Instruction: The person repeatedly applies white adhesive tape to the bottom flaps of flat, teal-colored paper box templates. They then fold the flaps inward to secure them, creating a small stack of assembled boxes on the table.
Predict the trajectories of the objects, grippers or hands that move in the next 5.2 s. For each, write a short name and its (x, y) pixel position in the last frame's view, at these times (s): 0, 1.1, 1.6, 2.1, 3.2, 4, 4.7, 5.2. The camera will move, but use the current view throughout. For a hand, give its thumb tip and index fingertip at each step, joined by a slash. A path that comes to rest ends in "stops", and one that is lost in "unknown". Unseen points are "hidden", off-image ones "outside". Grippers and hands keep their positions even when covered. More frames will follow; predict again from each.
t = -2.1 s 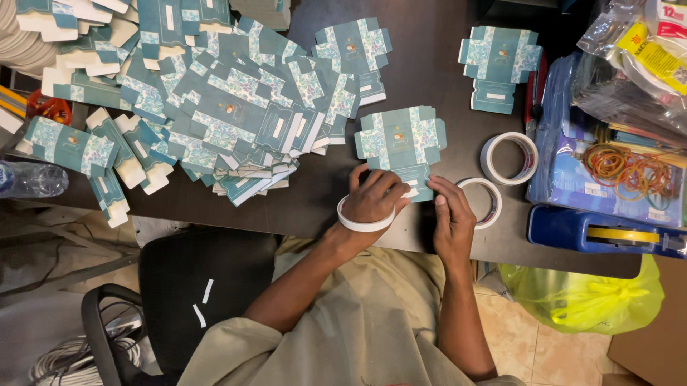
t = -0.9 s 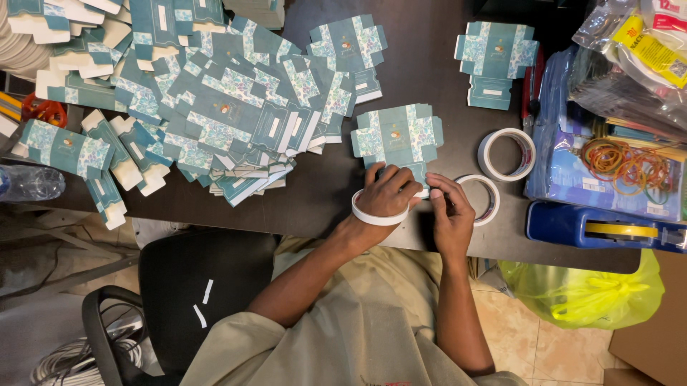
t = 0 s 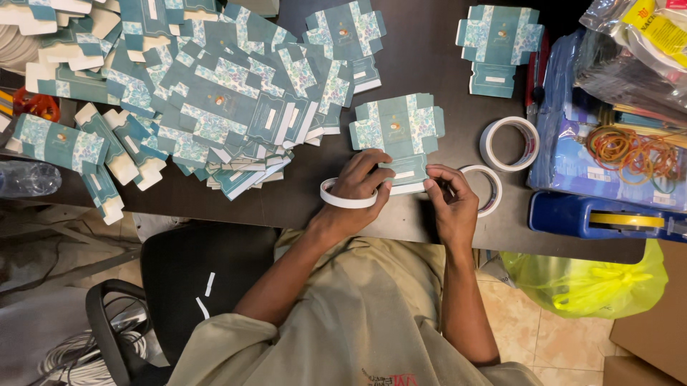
thin white tape roll: (349, 194) (345, 201) (342, 201) (341, 213) (350, 227) (315, 173) (294, 186) (216, 180)
flat teal box template: (397, 136) (397, 138) (396, 139) (391, 138) (389, 139) (386, 139) (389, 147) (291, 116)
left hand: (388, 180)/(392, 177) (382, 185)/(392, 178) (380, 187)/(384, 181) (379, 195)/(379, 195) (381, 196)/(376, 205) (352, 152)/(336, 138) (341, 159)/(333, 154) (242, 135)/(220, 123)
right hand: (426, 179)/(430, 172) (425, 180)/(428, 172) (391, 191)/(407, 167) (385, 190)/(406, 163) (386, 187)/(405, 165) (388, 187)/(404, 163) (424, 189)/(435, 175) (400, 206)/(393, 197)

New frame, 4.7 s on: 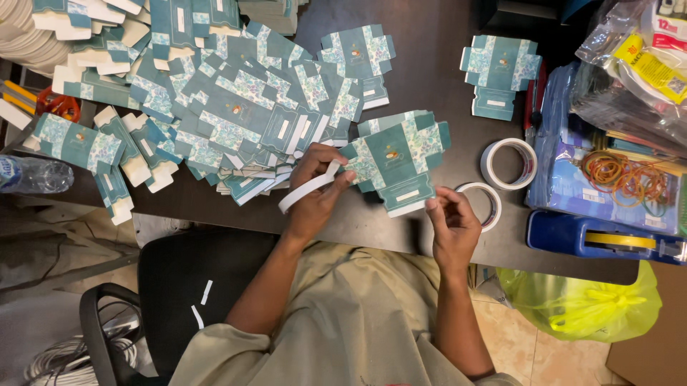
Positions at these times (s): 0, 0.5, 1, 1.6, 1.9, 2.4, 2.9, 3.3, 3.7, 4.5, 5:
thin white tape roll: (307, 191) (232, 182) (329, 225) (353, 241) (362, 245) (358, 232) (353, 208) (360, 202) (377, 216) (391, 215) (390, 214)
flat teal box template: (396, 160) (305, 126) (239, 114) stops
flat teal box template: (398, 127) (398, 127) (398, 127) (398, 127) (398, 127) (398, 127) (407, 149) stops
left hand: (353, 168)/(346, 162) (259, 141)/(240, 129) (364, 203)/(380, 192) (382, 226)/(408, 209) (394, 227)/(407, 203) (404, 224)/(406, 214) (396, 195)/(397, 186) (400, 192)/(401, 185) (411, 200)/(410, 193) (418, 201)/(414, 198) (417, 201)/(413, 199)
right hand: (429, 201)/(439, 188) (405, 217)/(398, 207) (395, 214)/(398, 189) (404, 216)/(417, 203) (408, 217)/(423, 208) (424, 220)/(435, 215) (438, 205)/(439, 190) (432, 203)/(437, 191) (442, 201)/(436, 191) (442, 202)/(437, 193) (438, 195)/(438, 187)

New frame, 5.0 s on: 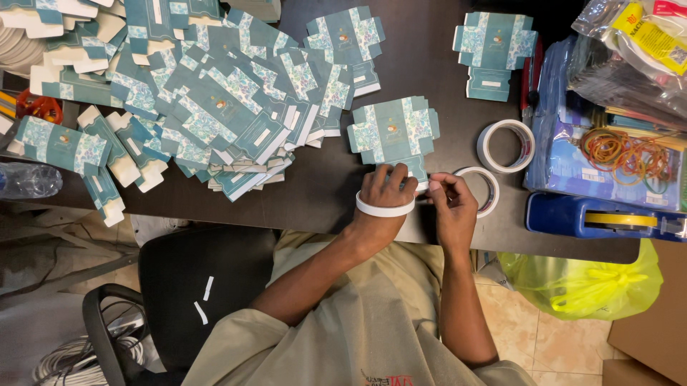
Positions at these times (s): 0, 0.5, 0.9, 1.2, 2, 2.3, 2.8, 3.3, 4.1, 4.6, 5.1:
thin white tape roll: (385, 205) (385, 206) (384, 206) (382, 206) (347, 202) (346, 202) (346, 202) (344, 206) (348, 218) (336, 234) (314, 197)
left hand: (413, 190)/(408, 188) (412, 190)/(409, 188) (413, 190)/(409, 188) (417, 195)/(410, 188) (381, 185)/(397, 173) (381, 186)/(397, 173) (379, 188)/(397, 174) (381, 191)/(394, 178) (380, 200)/(382, 200) (366, 208)/(370, 215) (336, 198)/(327, 145)
right hand: (434, 183)/(434, 175) (439, 176)/(435, 172) (435, 177)/(435, 171) (425, 179)/(430, 171) (426, 180)/(431, 174) (426, 180)/(431, 176) (426, 180)/(431, 176) (387, 190)/(395, 166) (383, 192)/(397, 165) (390, 187)/(395, 165) (393, 188)/(395, 164)

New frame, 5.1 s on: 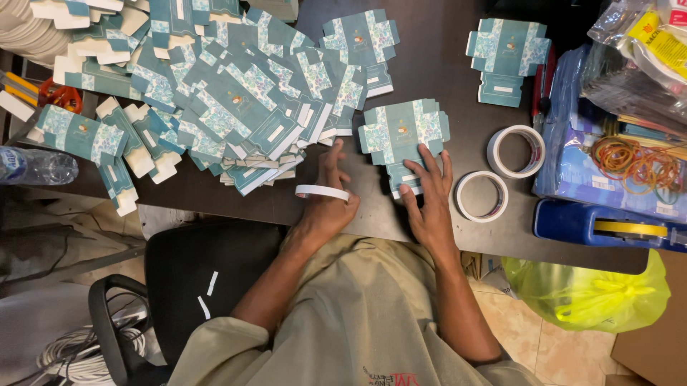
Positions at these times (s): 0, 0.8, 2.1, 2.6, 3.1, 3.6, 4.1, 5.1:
thin white tape roll: (323, 193) (324, 158) (233, 148) (321, 188) (354, 214) (355, 193) (374, 203) (385, 203)
flat teal box template: (404, 142) (415, 134) (327, 95) (257, 90) stops
left hand: (344, 195)/(338, 142) (376, 142)/(363, 140) (272, 108)/(277, 109) (327, 173)/(360, 134) (402, 197)/(400, 192) (398, 174)/(401, 168) (406, 186)/(404, 183) (405, 188)/(406, 185)
right hand: (401, 187)/(405, 162) (426, 184)/(452, 161) (424, 177)/(433, 169) (408, 197)/(399, 181) (432, 197)/(433, 179) (425, 191)/(434, 171) (424, 191)/(431, 175) (433, 179)/(434, 176)

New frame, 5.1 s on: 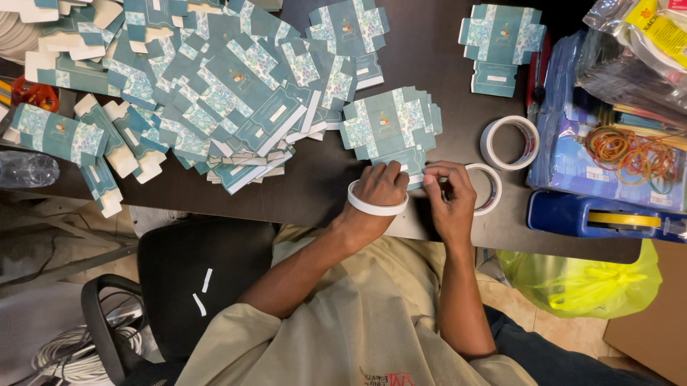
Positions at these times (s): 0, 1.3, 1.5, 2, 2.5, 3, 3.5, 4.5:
thin white tape roll: (378, 199) (343, 196) (344, 197) (359, 193) (354, 191) (356, 192) (351, 213) (339, 219)
flat teal box template: (389, 133) (388, 134) (387, 134) (400, 134) (400, 134) (401, 134) (398, 139) (322, 30)
left hand: (398, 184)/(400, 181) (373, 184)/(386, 159) (375, 185)/(387, 160) (386, 186)/(399, 157) (384, 185)/(398, 160) (375, 210)/(398, 175) (390, 199)/(391, 185) (366, 211)/(386, 161)
right hand: (427, 175)/(427, 172) (424, 170)/(429, 168) (419, 173)/(427, 168) (408, 182)/(415, 160) (387, 186)/(401, 150) (389, 184)/(401, 152) (423, 178)/(410, 155) (406, 196)/(393, 184)

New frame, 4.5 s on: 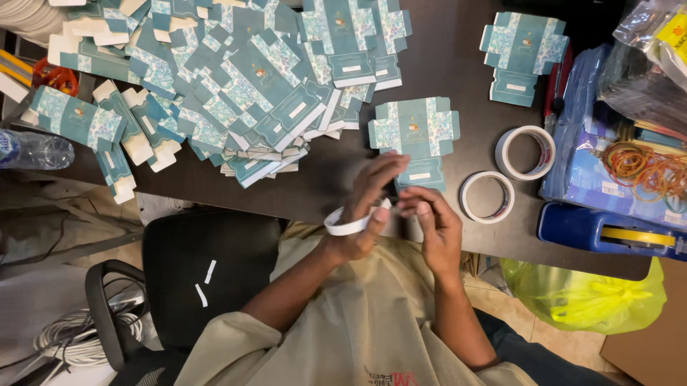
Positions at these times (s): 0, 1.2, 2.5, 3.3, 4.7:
thin white tape roll: (355, 219) (381, 205) (370, 199) (361, 195) (360, 205)
left hand: (384, 212)/(405, 164) (430, 191)/(421, 184) (414, 183)/(418, 164) (399, 181)/(412, 159) (391, 192)/(393, 177)
right hand: (420, 200)/(407, 187) (454, 186)/(443, 178) (444, 180)/(444, 170) (442, 181)/(442, 172) (402, 186)/(419, 155)

